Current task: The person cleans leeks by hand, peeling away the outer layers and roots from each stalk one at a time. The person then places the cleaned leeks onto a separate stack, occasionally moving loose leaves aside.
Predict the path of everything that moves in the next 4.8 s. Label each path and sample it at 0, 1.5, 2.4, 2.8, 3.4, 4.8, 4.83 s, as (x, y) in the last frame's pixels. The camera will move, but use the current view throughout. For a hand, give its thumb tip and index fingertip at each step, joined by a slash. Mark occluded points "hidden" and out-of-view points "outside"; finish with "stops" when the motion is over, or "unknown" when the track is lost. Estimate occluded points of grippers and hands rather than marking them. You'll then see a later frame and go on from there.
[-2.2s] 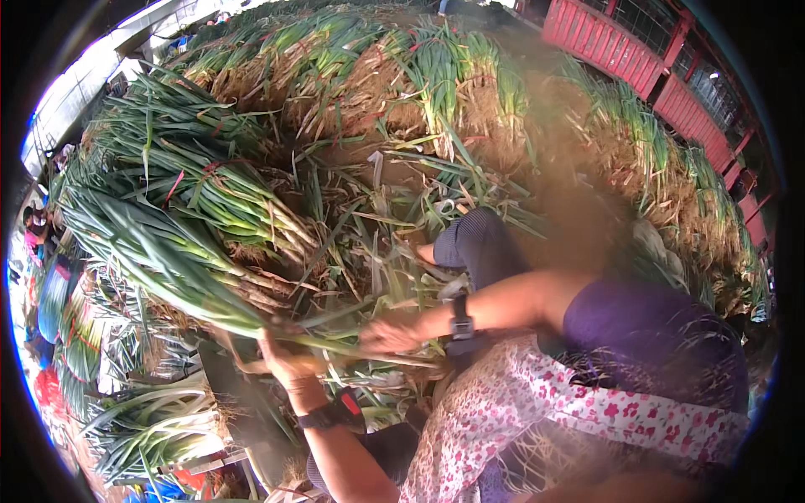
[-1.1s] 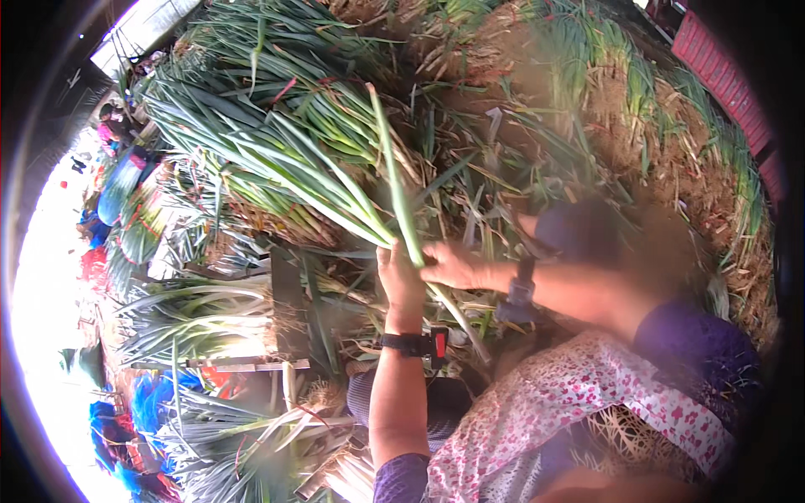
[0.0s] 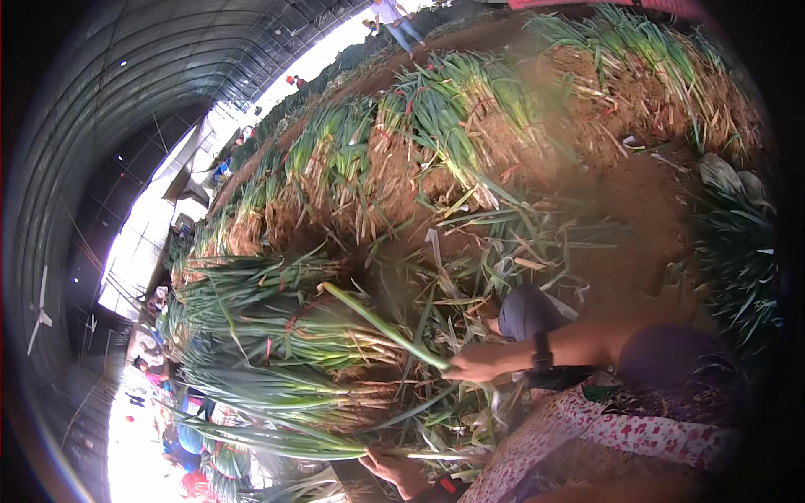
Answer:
long leek with thick green leaves: (346, 450) (338, 443) (341, 439) (342, 440) (337, 432) (345, 376) (346, 377)
long green leek leaf: (384, 327) (353, 316) (357, 320) (358, 323) (375, 343) hidden hidden
left hand: (367, 451)/(375, 448) (382, 440)/(377, 435) (364, 437)/(369, 435) (366, 437)/(368, 434) (371, 430)/(366, 424) (351, 384)/(357, 369) (352, 384)/(359, 371)
right hand: (446, 378)/(464, 380) (428, 347)/(406, 345) (432, 352)/(408, 350) (422, 368)/(412, 356) (434, 372)/(441, 366) (400, 387)/(398, 376) (399, 387)/(398, 376)

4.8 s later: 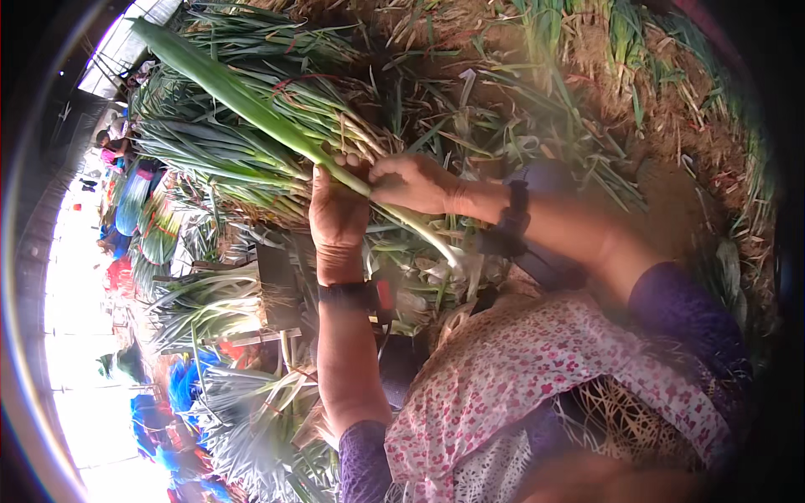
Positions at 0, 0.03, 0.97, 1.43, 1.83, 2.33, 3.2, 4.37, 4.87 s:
long leek with thick green leaves: (314, 155) (315, 156) (315, 182) (323, 184) (261, 217) (215, 275) (266, 201) (218, 278) (227, 272)
left hand: (319, 166)/(335, 150) (320, 168)/(336, 153) (331, 186)/(325, 174) (337, 185)/(330, 175) (241, 218)/(260, 193) (193, 279)/(190, 268) (243, 180)/(257, 185) (271, 281)/(256, 282) (289, 261)/(295, 254)
right hand: (376, 196)/(378, 182) (375, 195)/(378, 183) (384, 209)/(388, 207) (383, 202)/(392, 203) (425, 177)/(417, 189) (512, 258)/(511, 255) (458, 279)/(439, 283) (257, 269)/(262, 263) (250, 278)/(254, 268)

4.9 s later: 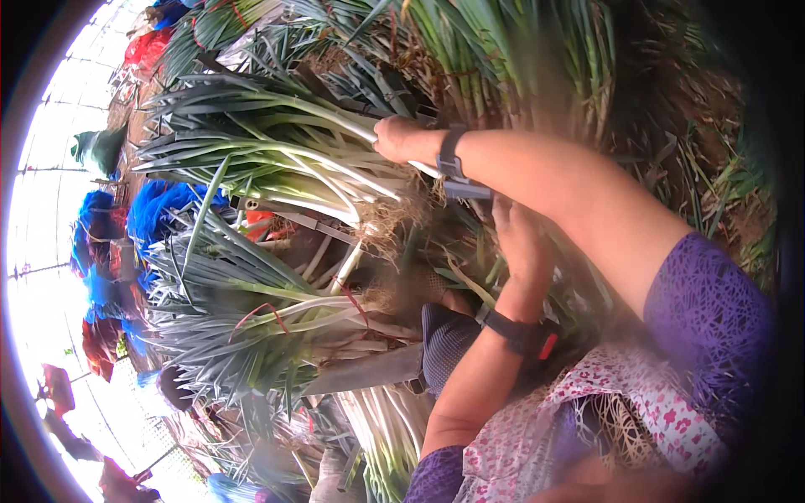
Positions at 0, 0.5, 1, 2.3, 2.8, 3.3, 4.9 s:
long leek with thick green leaves: (330, 118) (314, 101) hidden hidden hidden hidden hidden
slender leek with white stalk: hidden hidden hidden (640, 186) (693, 188) (677, 174) (631, 200)
dry tan strip of leek skin: hidden hidden hidden hidden hidden (691, 195) (622, 221)
left hand: (509, 201)/(500, 189) (531, 192)/(513, 174) (500, 188)/(489, 176) (592, 200)/(598, 204) (694, 214)/(693, 211) (681, 193)/(675, 175) (636, 184)/(633, 177)
right hand: (366, 152)/(375, 141) (384, 131)/(386, 130) (451, 109)/(442, 102) (639, 277)/(623, 272) (674, 246)/(670, 223) (688, 223)/(677, 215) (632, 257)/(627, 230)

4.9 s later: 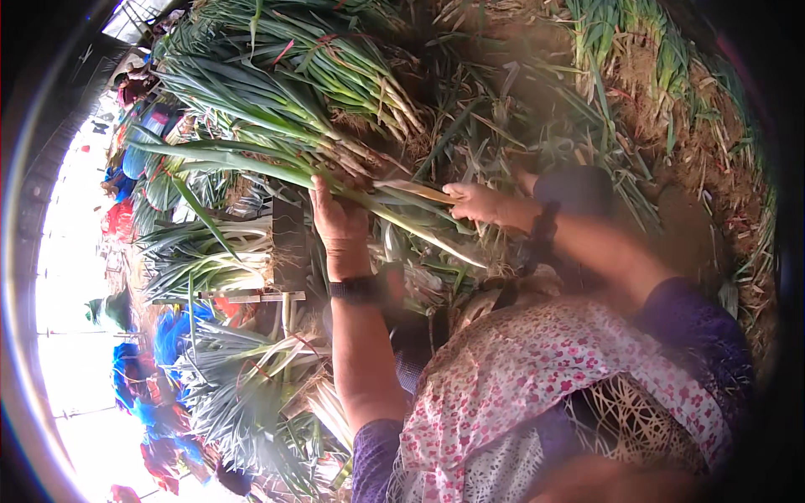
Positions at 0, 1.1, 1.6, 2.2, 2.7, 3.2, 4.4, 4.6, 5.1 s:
slender leek with white stalk: (330, 186) (290, 190) (394, 146) (365, 158) (344, 177) (380, 155) (319, 209) (294, 208) (299, 217)
left hand: (312, 177)/(322, 170) (290, 180)/(278, 152) (406, 139)/(398, 124) (333, 153)/(357, 134) (311, 162)/(322, 149) (370, 151)/(385, 136) (268, 195)/(284, 195) (245, 196)/(263, 198) (240, 210)/(256, 203)
right hand: (449, 214)/(441, 192) (526, 258)/(531, 249) (419, 158)/(426, 171) (413, 185)/(410, 170) (523, 289)/(526, 280) (443, 195)/(433, 186) (532, 274)/(521, 266) (557, 263)/(545, 248) (457, 241)/(455, 246)

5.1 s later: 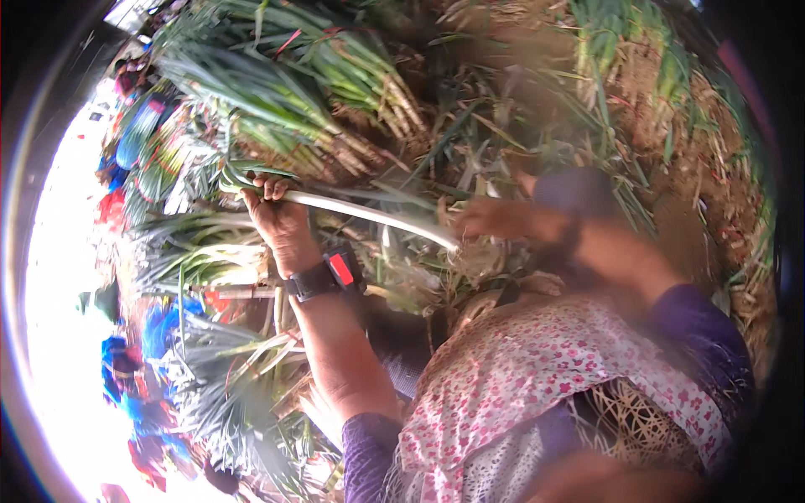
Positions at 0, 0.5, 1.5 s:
slender leek with white stalk: (299, 197) (290, 178) (213, 250)
left hand: (235, 187)/(254, 178) (274, 173)/(278, 161) (291, 211)/(307, 207)
right hand: (470, 231)/(466, 237) (415, 235)/(393, 206) (234, 247)/(235, 233)

